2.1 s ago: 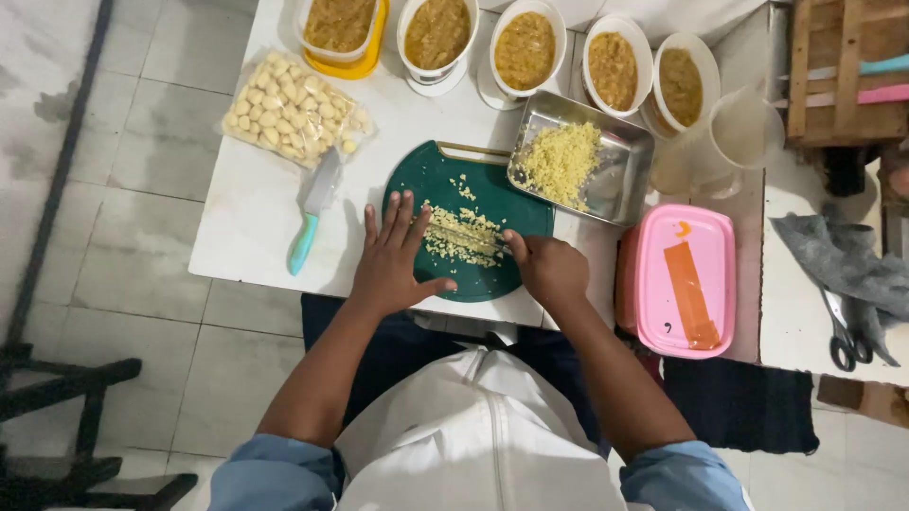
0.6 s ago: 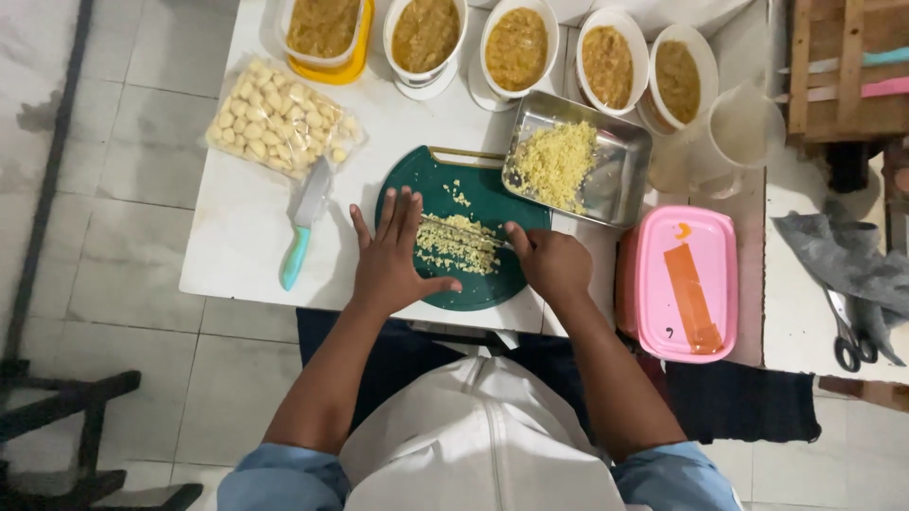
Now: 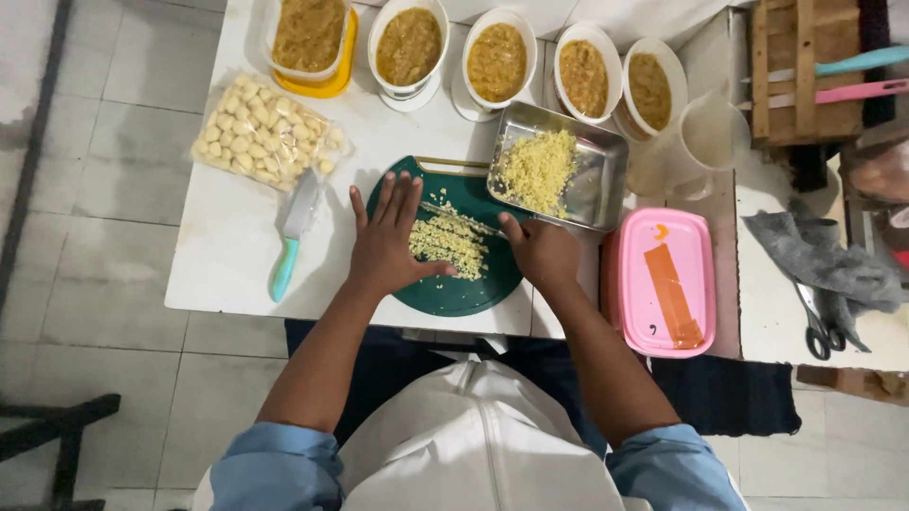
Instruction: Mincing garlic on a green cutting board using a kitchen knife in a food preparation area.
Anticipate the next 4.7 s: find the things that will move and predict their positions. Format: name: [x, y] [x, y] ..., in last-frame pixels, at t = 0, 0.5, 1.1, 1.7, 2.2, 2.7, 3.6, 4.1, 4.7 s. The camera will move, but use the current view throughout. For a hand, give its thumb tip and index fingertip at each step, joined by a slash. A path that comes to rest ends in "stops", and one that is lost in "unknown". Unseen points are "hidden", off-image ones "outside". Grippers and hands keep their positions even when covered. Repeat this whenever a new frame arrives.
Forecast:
red-handled kitchen knife: [476, 224] [475, 222] [474, 241] [471, 251] [467, 257] [462, 263] [475, 247] [475, 234] [476, 219]
left hand: [460, 272]/[420, 178] [458, 267]/[435, 172] [460, 293]/[421, 197] [460, 300]/[418, 207] [453, 315]/[406, 216] [447, 315]/[395, 224] [458, 291]/[409, 202] [456, 271]/[410, 185] [460, 263]/[416, 171]
right hand: [503, 213]/[519, 248] [499, 233]/[518, 249] [497, 245]/[518, 266] [495, 256]/[511, 272] [492, 265]/[512, 281] [483, 262]/[499, 289] [500, 233]/[512, 264] [500, 222]/[515, 252] [505, 208]/[519, 243]

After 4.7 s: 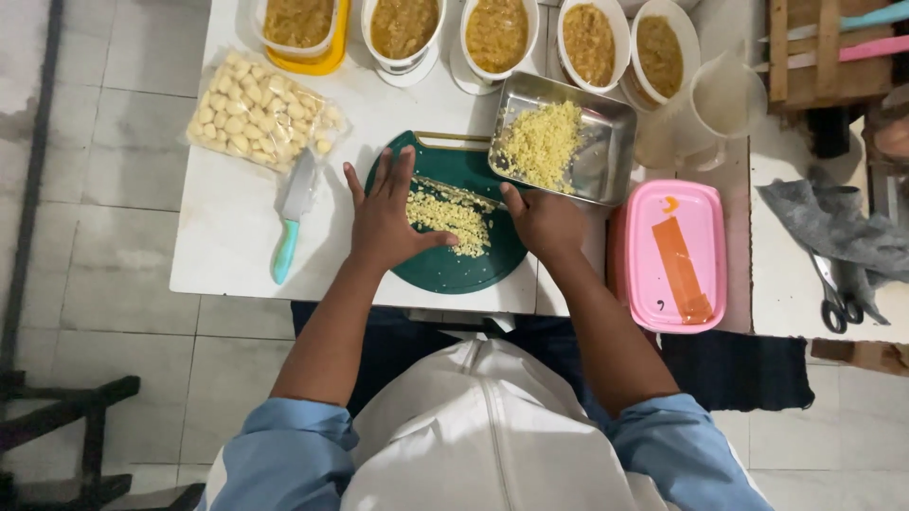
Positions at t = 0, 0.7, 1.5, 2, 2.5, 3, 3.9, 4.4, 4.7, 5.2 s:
red-handled kitchen knife: [476, 197] [478, 213] [473, 227] [472, 232] [474, 245] [524, 229] [423, 247] [459, 243] [456, 246] [472, 241]
left hand: [460, 243]/[412, 150] [459, 276]/[419, 181] [459, 275]/[407, 188] [460, 275]/[399, 186] [366, 228]/[355, 208] [382, 225]/[370, 189] [355, 225]/[346, 193] [397, 236]/[387, 201] [440, 286]/[415, 202] [439, 287]/[413, 203]
right hand: [505, 185]/[520, 221] [502, 208]/[522, 232] [496, 222]/[516, 249] [498, 224]/[514, 251] [504, 263]/[514, 275] [545, 250]/[549, 265] [441, 273]/[439, 281] [480, 277]/[482, 263] [484, 275]/[468, 248] [499, 230]/[513, 256]

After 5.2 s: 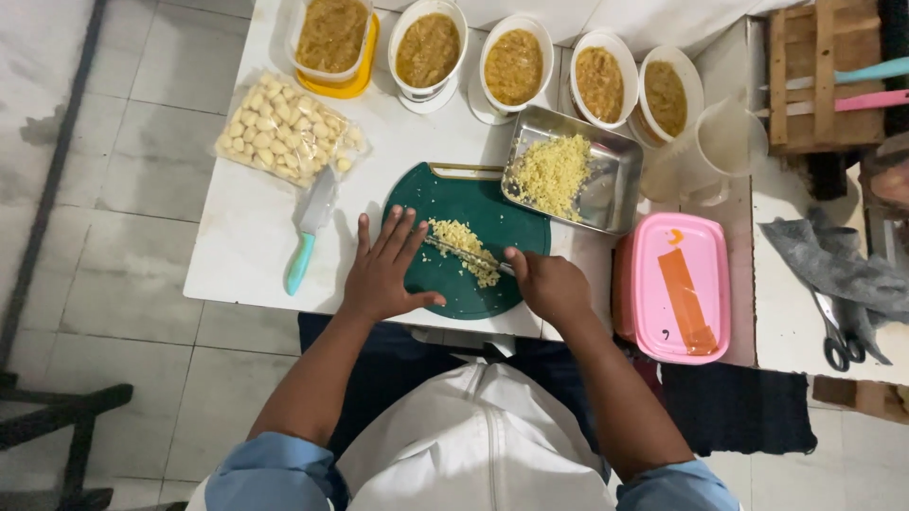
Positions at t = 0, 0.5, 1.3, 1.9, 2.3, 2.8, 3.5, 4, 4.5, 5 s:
red-handled kitchen knife: [483, 261] [480, 246] [477, 233] [474, 245] [478, 254] [481, 266] [483, 274] [481, 266] [485, 259] [488, 253]
left hand: [448, 305]/[427, 222] [449, 293]/[422, 215] [445, 278]/[413, 205] [447, 296]/[410, 208] [447, 299]/[412, 215] [447, 303]/[423, 223] [448, 306]/[426, 229] [449, 300]/[425, 226] stops
right hand: [510, 252]/[521, 278] [505, 233]/[518, 268] [502, 218]/[515, 251] [501, 231]/[515, 265] [502, 241]/[514, 274] [511, 258]/[524, 293] [514, 266]/[523, 299] [515, 256]/[522, 289] [517, 247]/[527, 278] [519, 236]/[530, 271]

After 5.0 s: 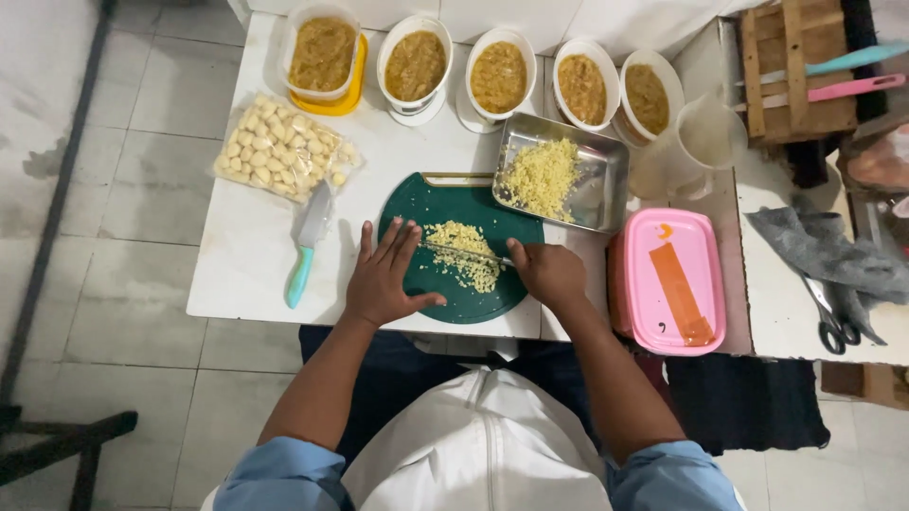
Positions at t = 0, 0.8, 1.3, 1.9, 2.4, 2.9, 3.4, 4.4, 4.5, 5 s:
red-handled kitchen knife: [483, 257] [481, 249] [479, 234] [482, 247] [479, 259] [473, 268] [477, 263] [482, 243] stops
right hand: [513, 239]/[526, 272] [509, 237]/[526, 269] [512, 226]/[526, 255] [509, 234]/[522, 265] [508, 246]/[520, 279] [496, 257]/[510, 289] [502, 254]/[518, 286] [509, 230]/[520, 262] stops

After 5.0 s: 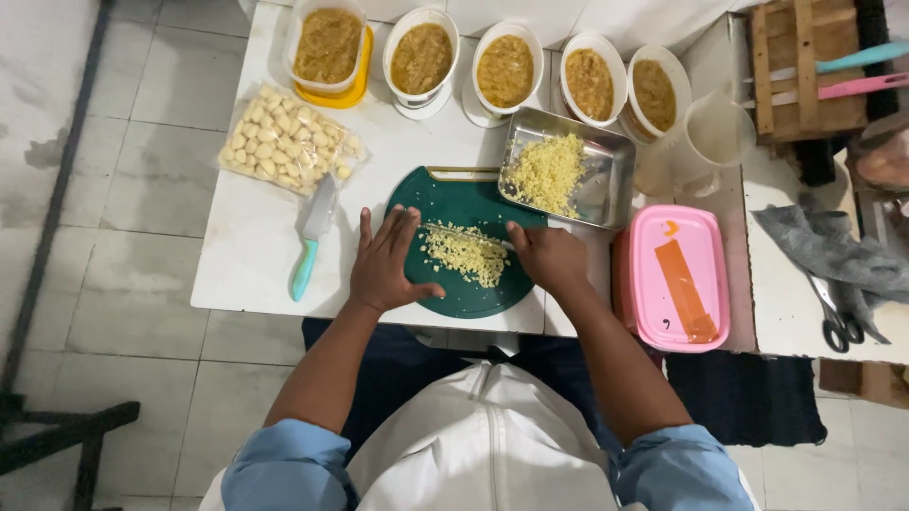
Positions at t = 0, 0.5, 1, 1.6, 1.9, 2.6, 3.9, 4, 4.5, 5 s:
red-handled kitchen knife: [484, 240] [483, 250] [484, 255] [493, 262] [496, 258] [494, 238] [492, 242] [492, 244] [490, 249] [487, 257]
left hand: [447, 301]/[418, 211] [449, 302]/[425, 216] [450, 305]/[425, 218] [458, 311]/[435, 229] [471, 316]/[437, 226] [472, 285]/[434, 195] [472, 279]/[428, 195] [472, 283]/[429, 200] [473, 291]/[425, 203] [469, 300]/[426, 218]
right hand: [512, 226]/[527, 256] [514, 240]/[523, 273] [512, 246]/[520, 279] [524, 249]/[536, 283] [527, 241]/[541, 277] [525, 226]/[537, 261] [524, 228]/[533, 261] [522, 231]/[532, 262] [522, 234]/[533, 266] [518, 245]/[529, 278]

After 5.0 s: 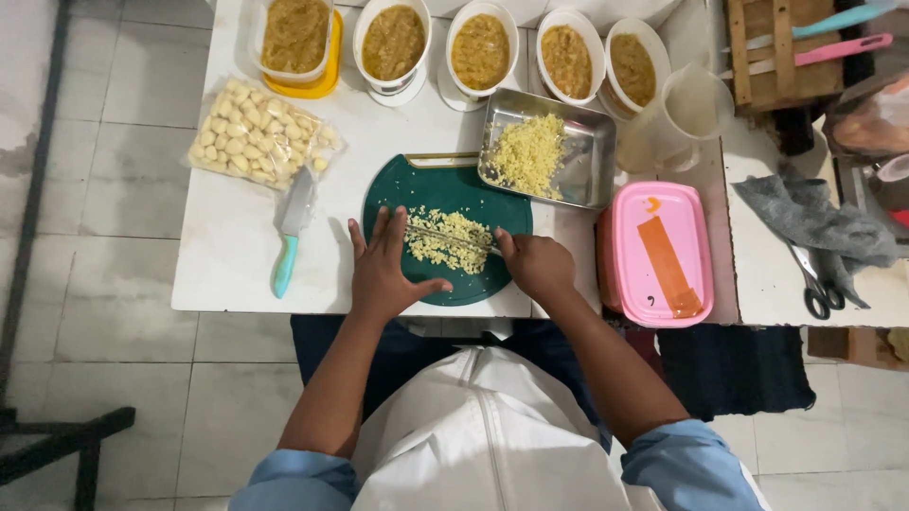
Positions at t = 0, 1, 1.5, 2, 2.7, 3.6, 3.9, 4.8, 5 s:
red-handled kitchen knife: [469, 244] [469, 239] [467, 241] [467, 238] [473, 234] [479, 222] [477, 248] stops
left hand: [453, 288]/[404, 207] [455, 283]/[394, 197] [449, 283]/[395, 204] [454, 281]/[394, 197] [457, 280]/[404, 191] [458, 272]/[421, 183] [458, 306]/[412, 214] [458, 301]/[413, 212] [456, 295]/[414, 211]
right hand: [500, 230]/[512, 263] [499, 225]/[514, 259] [497, 226]/[510, 259] [499, 223]/[513, 258] [506, 217]/[517, 252] [506, 212]/[522, 242] [505, 233]/[525, 266] stops

